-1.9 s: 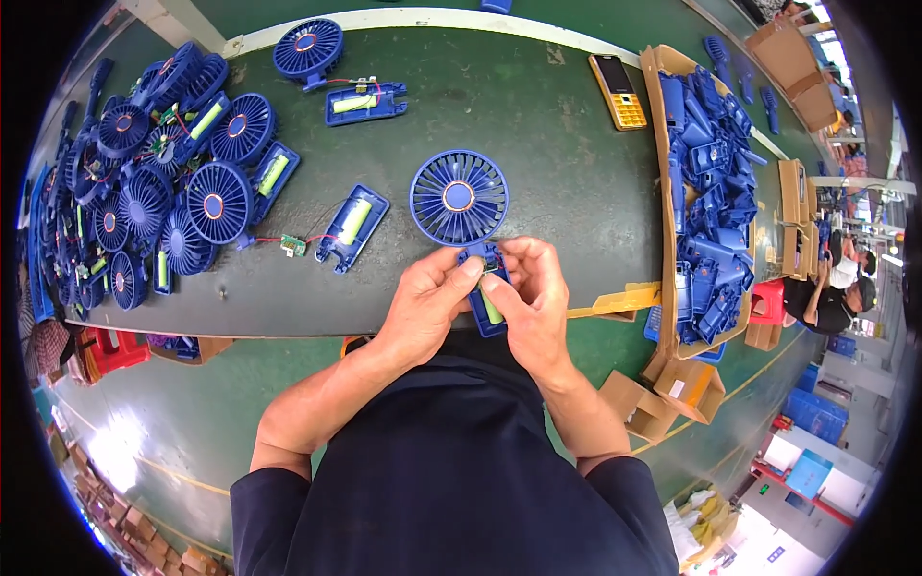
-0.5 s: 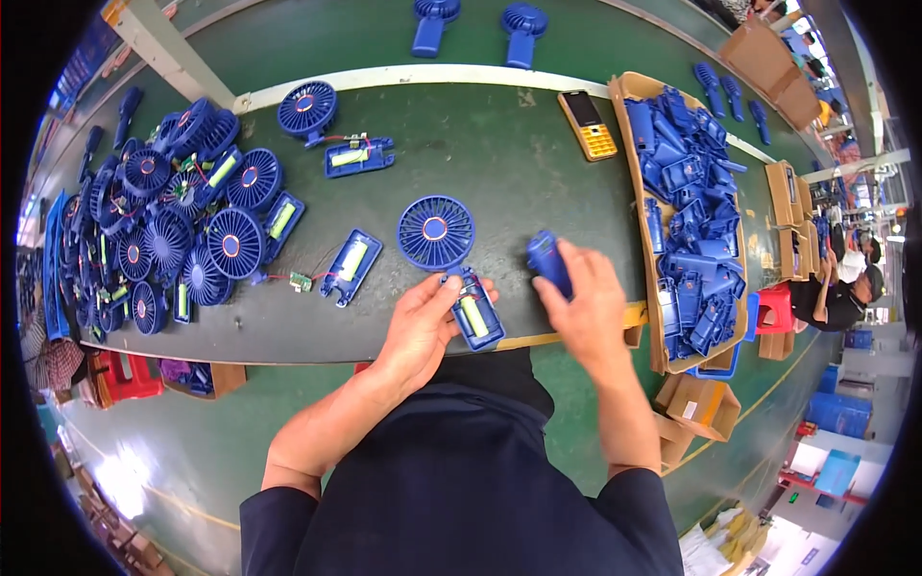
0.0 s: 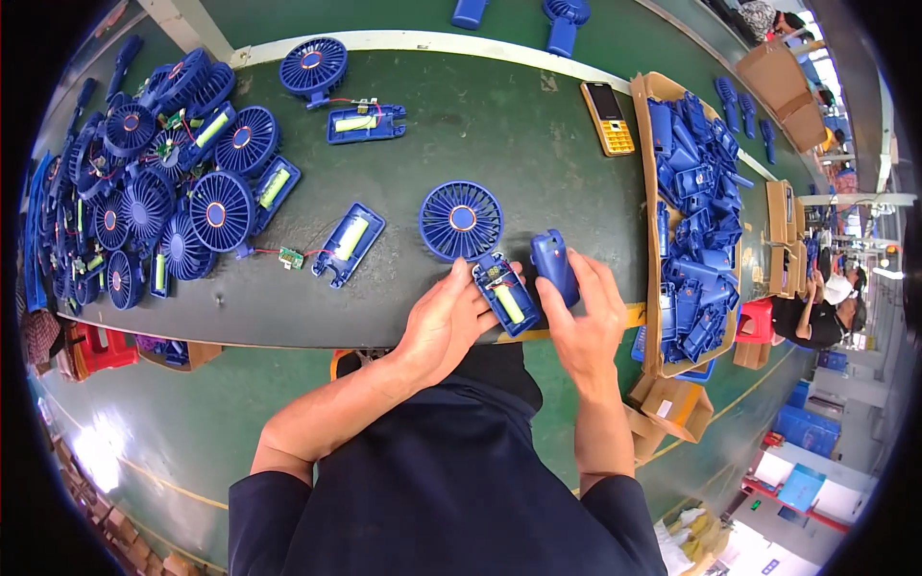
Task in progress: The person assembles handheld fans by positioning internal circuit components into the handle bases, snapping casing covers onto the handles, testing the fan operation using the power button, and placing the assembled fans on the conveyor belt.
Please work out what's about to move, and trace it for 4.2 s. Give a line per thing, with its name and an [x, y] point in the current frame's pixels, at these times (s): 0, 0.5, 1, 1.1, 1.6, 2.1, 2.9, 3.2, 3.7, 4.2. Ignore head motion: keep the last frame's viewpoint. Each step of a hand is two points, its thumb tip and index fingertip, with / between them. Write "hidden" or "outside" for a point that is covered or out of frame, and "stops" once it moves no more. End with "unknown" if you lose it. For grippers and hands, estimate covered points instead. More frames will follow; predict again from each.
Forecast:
blue handle cover: [553, 268] [546, 273] [547, 270] [547, 270] [544, 272] [526, 286] [538, 252] [538, 252] [538, 252] [537, 265]
left hand: [457, 258]/[504, 260] [487, 274]/[508, 266] [483, 276]/[500, 263] [481, 274]/[498, 263] [465, 260]/[497, 257] [449, 252]/[502, 254] [477, 275]/[499, 263] [483, 280]/[501, 271] [481, 286]/[494, 275] [475, 277]/[492, 270]
right hand: [546, 284]/[571, 253] [553, 290]/[564, 267] [499, 335]/[514, 294] [498, 330]/[512, 292] [542, 292]/[561, 258] [522, 306]/[545, 273] [529, 270]/[527, 261] [507, 275]/[508, 262] [497, 277]/[495, 267] [530, 284]/[552, 256]

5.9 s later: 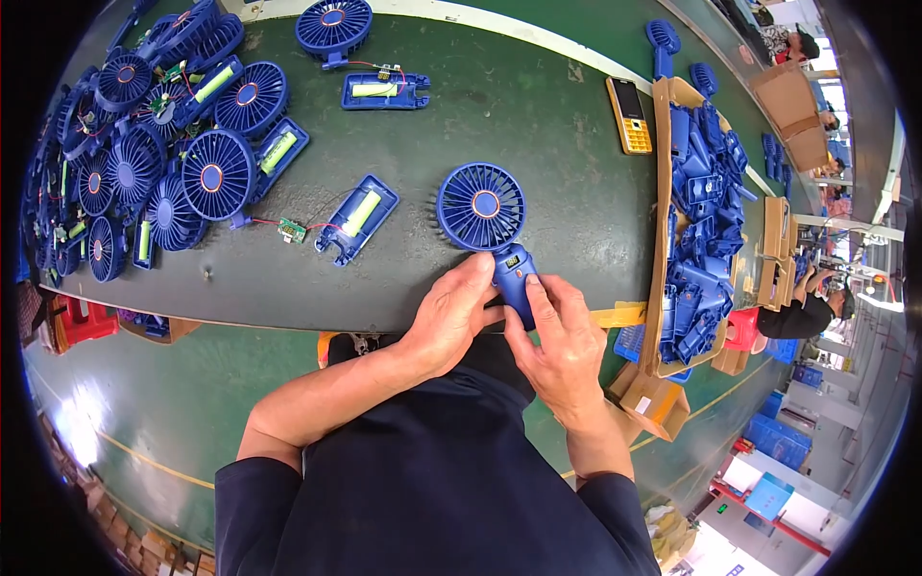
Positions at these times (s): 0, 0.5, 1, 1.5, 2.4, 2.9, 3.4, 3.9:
blue handheld fan: [493, 240] [498, 249] [506, 256] [504, 258] [532, 144] [547, 10] stops
blue handle cover: [519, 285] [512, 303] [512, 310] [511, 312] hidden hidden hidden hidden
left hand: [478, 254]/[518, 253] [492, 269]/[518, 266] [501, 277]/[519, 279] [496, 275]/[522, 277] [473, 265]/[508, 239] [493, 292]/[526, 270] [498, 311]/[527, 288] [497, 307]/[527, 286]
right hand: [516, 311]/[534, 277] [517, 316]/[528, 299] [523, 306]/[508, 322] [528, 297]/[509, 305] [548, 188]/[537, 222] [629, 144]/[658, 132] [641, 144]/[647, 141] [624, 132]/[640, 134]

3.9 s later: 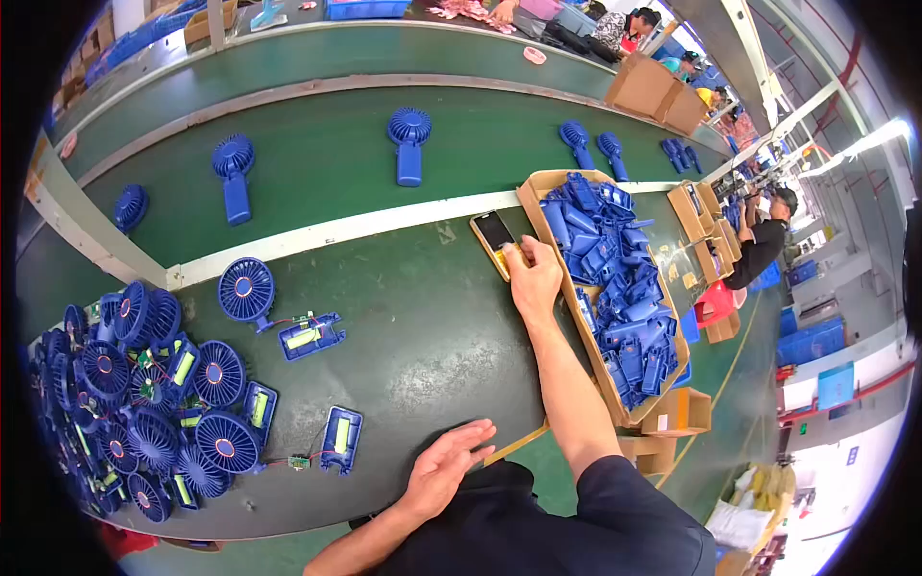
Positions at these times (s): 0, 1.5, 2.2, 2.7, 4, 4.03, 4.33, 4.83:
blue handheld fan: [256, 302] [253, 302] [417, 332] [428, 325] [489, 409] [489, 408] [471, 409] [463, 410]
left hand: [467, 454]/[482, 429] [266, 319]/[231, 284] [446, 365]/[391, 294] [444, 409]/[438, 395] [460, 425]/[459, 416] [463, 427]/[458, 415] [477, 438]/[473, 427] [468, 434]/[479, 434]
right hand: [509, 250]/[524, 241] [448, 288]/[451, 273] [446, 334]/[421, 298] [473, 319]/[440, 296] [523, 414]/[497, 381] [519, 419]/[500, 378] [478, 408]/[475, 365] [466, 410]/[459, 368]

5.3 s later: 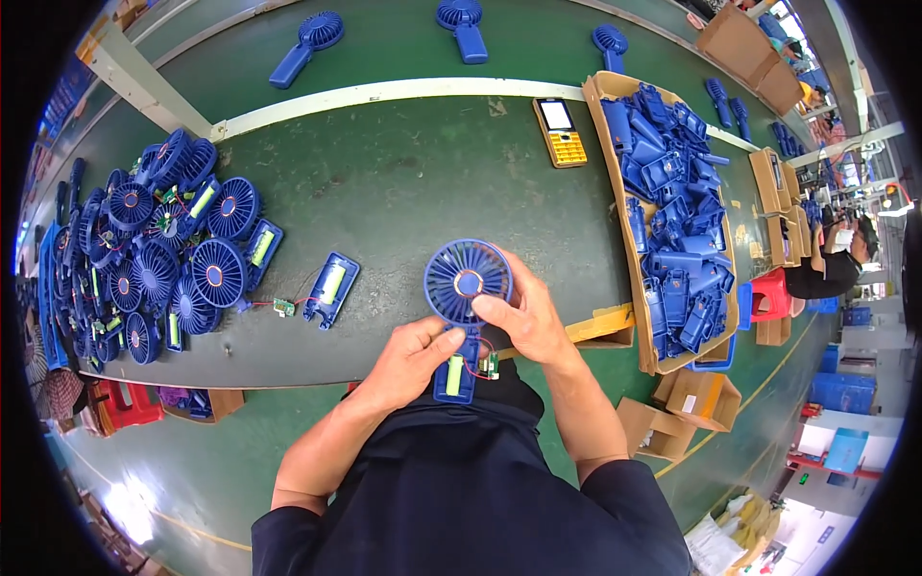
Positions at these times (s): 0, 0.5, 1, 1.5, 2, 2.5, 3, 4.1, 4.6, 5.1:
blue handheld fan: [464, 311] [431, 282] [459, 298] [467, 301] [464, 298] [454, 292] [461, 294] stops
left hand: [461, 335]/[477, 335] [425, 292]/[453, 299] [454, 319]/[469, 322] [465, 324]/[473, 319] [462, 316]/[468, 326] [456, 310]/[473, 319] [452, 308]/[472, 323] [454, 308]/[481, 316] [467, 312]/[483, 324] [466, 315]/[479, 323]
right hand: [474, 301]/[480, 247] [484, 325]/[486, 303] [480, 324]/[478, 305] [487, 338]/[475, 318] [487, 336]/[480, 324] [488, 333]/[489, 332] [484, 339]/[480, 330] [499, 331]/[488, 324] [497, 334]/[489, 322] [491, 330]/[488, 321]

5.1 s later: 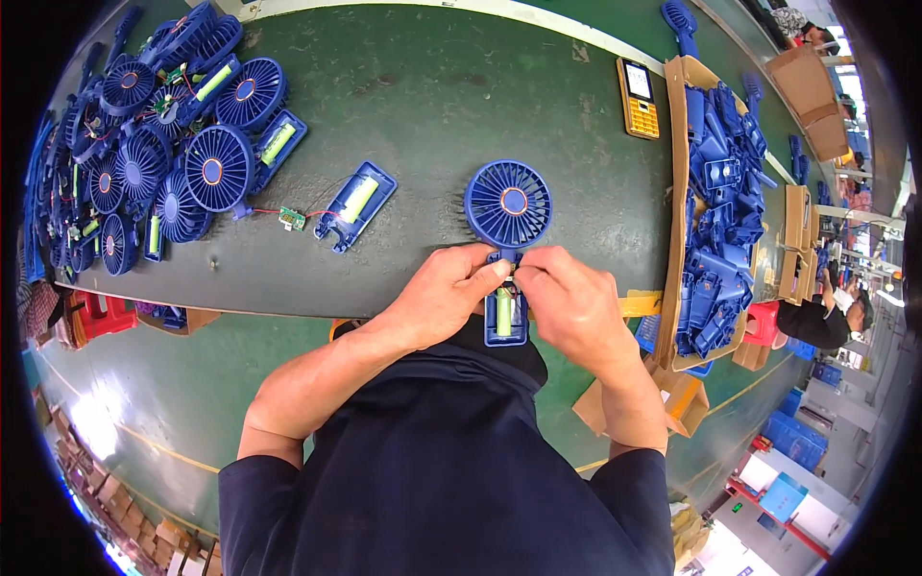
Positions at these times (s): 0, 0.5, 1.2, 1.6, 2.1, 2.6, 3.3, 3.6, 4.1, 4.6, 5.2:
blue handheld fan: [507, 242] [506, 235] [508, 238] [505, 238] [492, 223] [483, 226] [474, 220] [481, 218] stops
blue handle cover: hidden hidden hidden hidden hidden hidden [700, 221] [695, 216] [704, 211] [548, 244] [548, 244]
left hand: [505, 265]/[512, 277] [501, 254]/[517, 264] [502, 253]/[516, 266] [502, 267]/[504, 266] [494, 253]/[502, 247] [487, 255]/[502, 244] [471, 238]/[490, 241] [485, 235]/[501, 242] stops
right hand: [530, 288]/[531, 278] [525, 266]/[519, 264] [519, 268]/[518, 268] [515, 275]/[513, 272] [500, 279]/[513, 273] [504, 269]/[521, 239] [510, 263]/[514, 232] [693, 223]/[702, 213] [702, 227]/[707, 207] [593, 252]/[604, 235] [514, 288]/[515, 283]

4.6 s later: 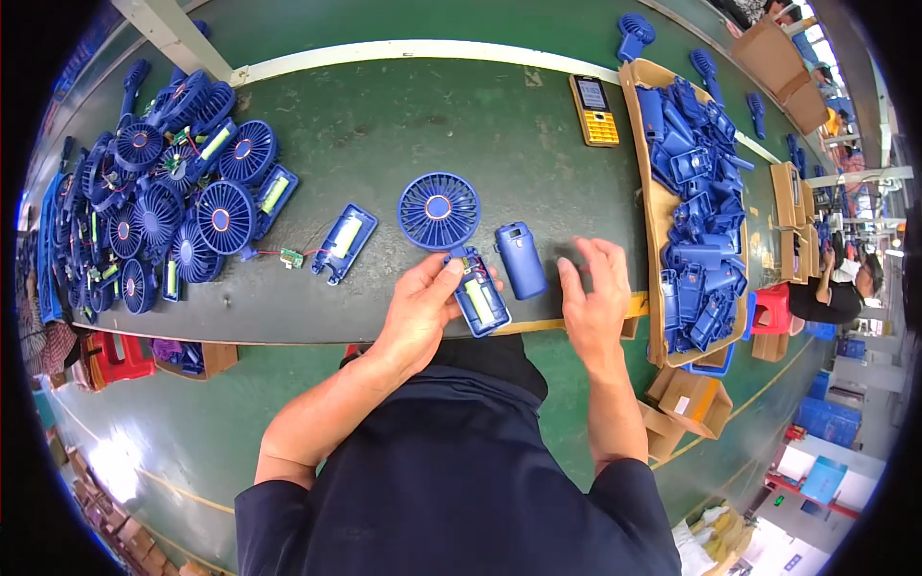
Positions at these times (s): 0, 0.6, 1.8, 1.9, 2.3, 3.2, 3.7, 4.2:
blue handheld fan: [452, 245] [463, 247] [484, 246] [486, 246] [489, 246] [483, 262] [482, 269] [467, 259]
blue handle cover: [520, 261] [520, 261] [506, 281] [501, 282] [492, 284] [486, 308] [489, 313] [474, 309]
left hand: [458, 259]/[477, 261] [463, 262]/[480, 263] [427, 247]/[485, 247] [427, 247]/[485, 247] [429, 248]/[488, 248] [462, 275]/[488, 275] [472, 281]/[492, 277] [443, 268]/[484, 261]
right hand: [568, 262]/[576, 244] [496, 304]/[498, 300] [510, 301]/[523, 264] [505, 304]/[517, 266] [495, 307]/[504, 267] [489, 302]/[487, 317] [490, 293]/[492, 308] [511, 303]/[457, 320]

